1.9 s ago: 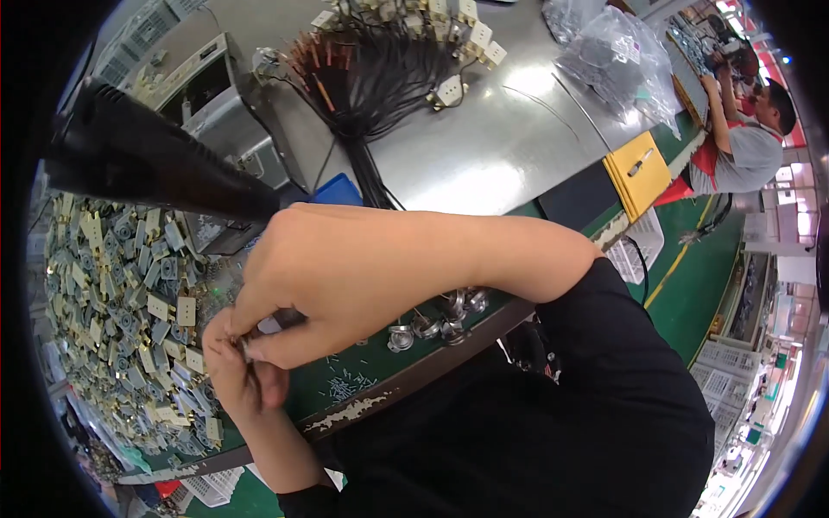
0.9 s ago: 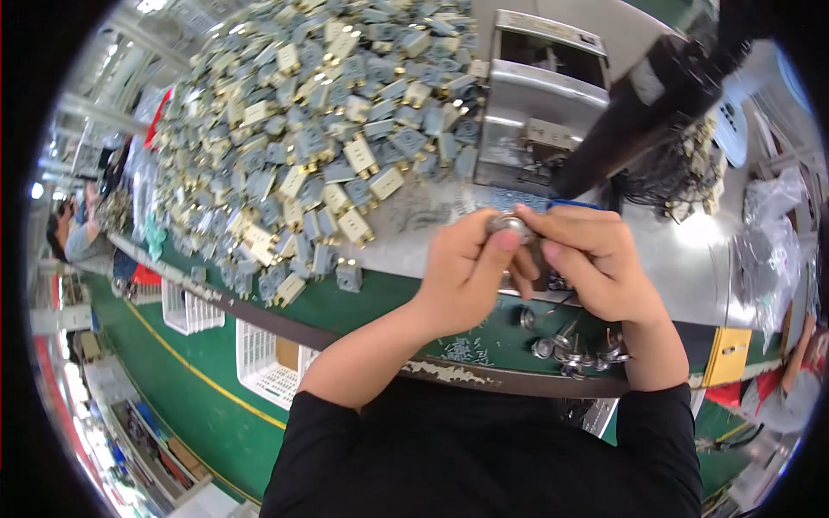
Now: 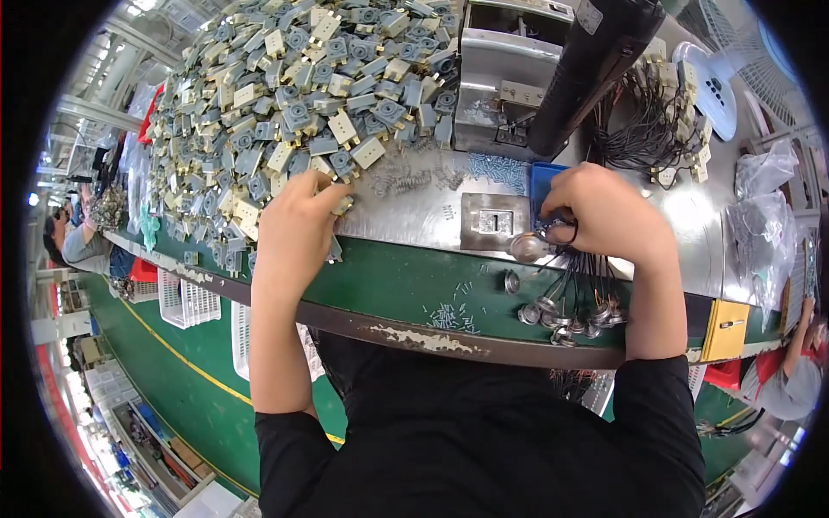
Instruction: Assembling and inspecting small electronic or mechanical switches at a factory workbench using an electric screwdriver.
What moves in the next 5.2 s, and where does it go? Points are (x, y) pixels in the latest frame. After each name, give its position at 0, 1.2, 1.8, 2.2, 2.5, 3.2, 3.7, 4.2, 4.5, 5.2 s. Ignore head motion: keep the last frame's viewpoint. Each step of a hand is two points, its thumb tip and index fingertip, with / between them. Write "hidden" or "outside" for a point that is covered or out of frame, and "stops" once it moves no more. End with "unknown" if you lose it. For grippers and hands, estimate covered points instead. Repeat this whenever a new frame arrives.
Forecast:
round metal capsule with black lead: (528, 247) (559, 231) (574, 209) (573, 203) (556, 221) (579, 184) (580, 187) (568, 157) (508, 202) (503, 210)
grey and cream switch body: (339, 203) (370, 198) (504, 222) (500, 224) (500, 224) (500, 224) (500, 224) (500, 224) (500, 224) (494, 217)
left hand: (333, 214)/(343, 191) (335, 170)/(370, 186) (519, 253)/(498, 211) (481, 233)/(478, 211) (450, 238)/(441, 223) (499, 200)/(502, 171) (486, 210)/(494, 199) (499, 236)/(503, 217) (503, 236)/(504, 189) (506, 239)/(504, 189)
right hand: (563, 232)/(554, 212) (571, 217)/(566, 202) (579, 206)/(570, 187) (574, 202)/(566, 185) (573, 211)/(559, 194) (601, 197)/(593, 194) (602, 202)/(588, 196) (595, 177)/(571, 165) (551, 215)/(533, 195) (541, 216)/(537, 203)

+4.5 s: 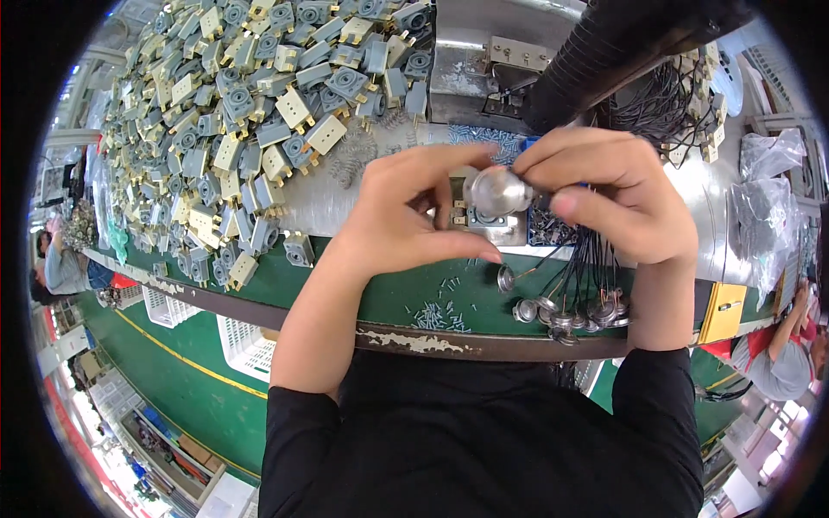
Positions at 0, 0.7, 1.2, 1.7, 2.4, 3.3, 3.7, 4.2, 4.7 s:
black electric screwdriver: (622, 52) (622, 52) (622, 52) (622, 52) (622, 52) (622, 52) (622, 52) (662, 12) outside
round metal capsule with black lead: (499, 192) (492, 200) (489, 213) (494, 215) (496, 211) (493, 212) stops
left hand: (492, 230)/(492, 173) (496, 235)/(493, 175) (495, 234)/(493, 199) (493, 234)/(497, 202) (497, 233)/(501, 198) (499, 233)/(496, 194) (497, 236)/(506, 205) stops
right hand: (556, 214)/(533, 185) (540, 208)/(535, 191) (536, 217)/(524, 208) (549, 213)/(530, 201) (543, 200)/(532, 187) (517, 203)/(513, 181) (707, 167)/(699, 112) unknown

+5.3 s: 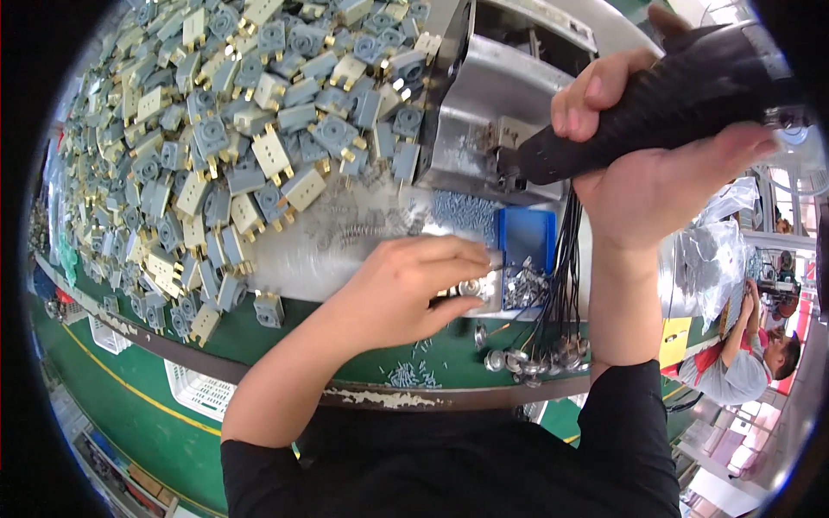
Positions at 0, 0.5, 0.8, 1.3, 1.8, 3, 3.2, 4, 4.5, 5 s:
black electric screwdriver: (661, 106) (622, 281) (615, 287) (589, 321) (697, 155) (662, 128) (637, 248) (591, 262) (585, 299) (573, 310)
right hand: (795, 204)/(618, 6) (740, 413)/(646, 102) (735, 384)/(650, 131) (681, 429)/(626, 252) (800, 265)/(694, 46) (793, 175)/(619, 11) unknown

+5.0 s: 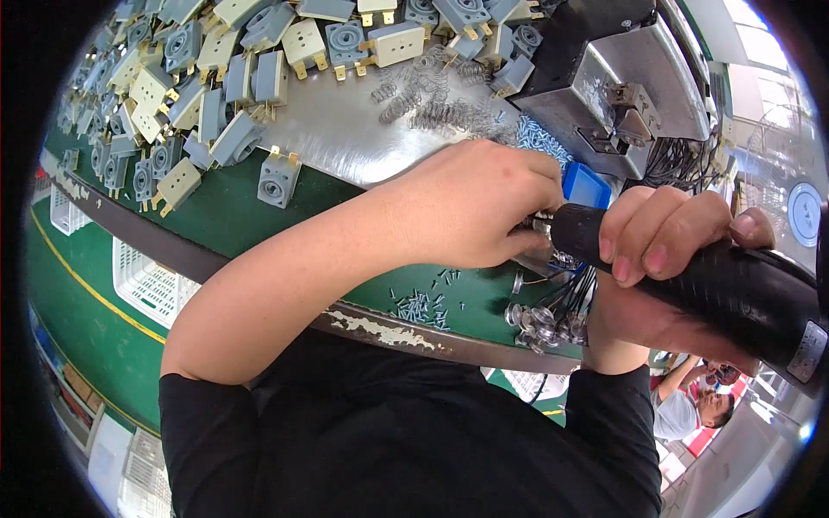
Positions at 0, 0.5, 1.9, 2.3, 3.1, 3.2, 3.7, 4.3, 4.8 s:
black electric screwdriver: (700, 275) (748, 192) (710, 136) stops
grey and cream switch body: hidden (517, 222) (523, 211) (754, 160) hidden hidden hidden hidden hidden
left hand: (522, 235)/(544, 210) (526, 244)/(553, 209) (526, 226)/(545, 173) (515, 311)/(546, 290) (510, 316)/(532, 307) (515, 317)/(537, 311) (556, 350)/(606, 285) (567, 296)/(579, 250) (625, 292)/(612, 260)
right hand: (719, 421)/(764, 221) (802, 316)/(779, 124) (533, 247)/(567, 218) (755, 163)/(734, 164) (614, 221)/(618, 239) (598, 216)/(603, 235) (617, 214)/(615, 228) (650, 246)/(647, 206) (605, 240)/(616, 218)

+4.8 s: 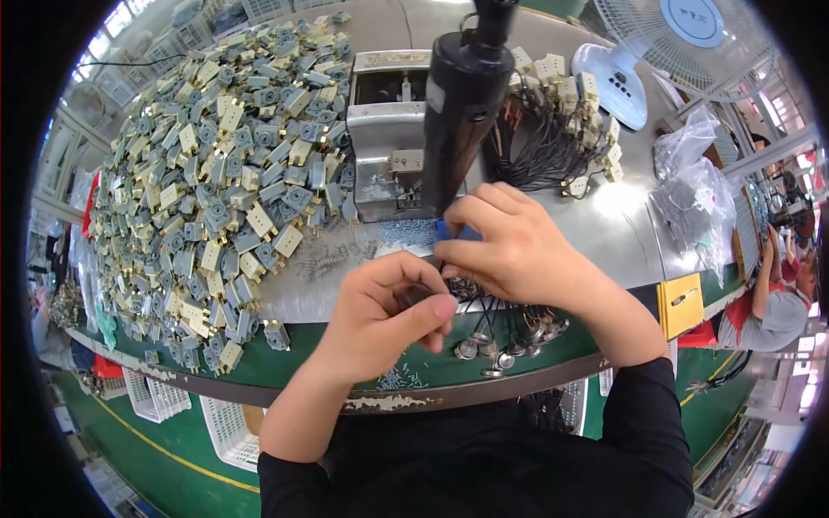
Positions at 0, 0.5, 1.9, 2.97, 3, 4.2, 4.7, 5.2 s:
round metal capsule with black lead: hidden (374, 269) (444, 302) (399, 240) (398, 241) (405, 258) (412, 254) (488, 224)
left hand: (445, 298)/(434, 282) (380, 278)/(376, 277) (449, 319)/(448, 305) (399, 238)/(406, 227) (398, 237)/(406, 227) (407, 250)/(423, 260) (409, 257)/(415, 258) (295, 342)/(269, 336)
right hand: (460, 264)/(449, 246) (436, 265)/(428, 257) (438, 300)/(464, 280) (432, 244)/(403, 220) (431, 242)/(405, 222) (438, 258)/(404, 240) (444, 264)/(413, 227) (486, 256)/(478, 236)

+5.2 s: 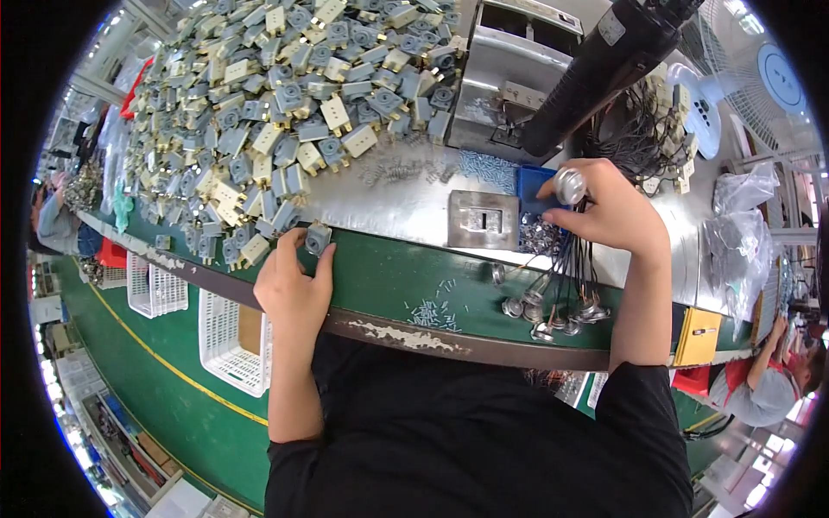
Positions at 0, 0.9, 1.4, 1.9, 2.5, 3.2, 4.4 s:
round metal capsule with black lead: (569, 186) (532, 248) (597, 226) (601, 212) (597, 212) (573, 223) (517, 212)
grey and cream switch body: (317, 240) (453, 224) (393, 182) (492, 210) (486, 216) (486, 216) hidden
left hand: (331, 251)/(304, 238) (449, 245)/(450, 207) (391, 185)/(393, 143) (482, 232)/(500, 194) (481, 229)/(489, 205) (422, 190)/(423, 181) (485, 223)/(483, 201)
right hand: (558, 216)/(556, 195) (548, 238)/(543, 229) (574, 211)/(587, 209) (577, 199)/(571, 184) (585, 205)/(569, 193) (575, 213)/(560, 200) (512, 213)/(507, 199)

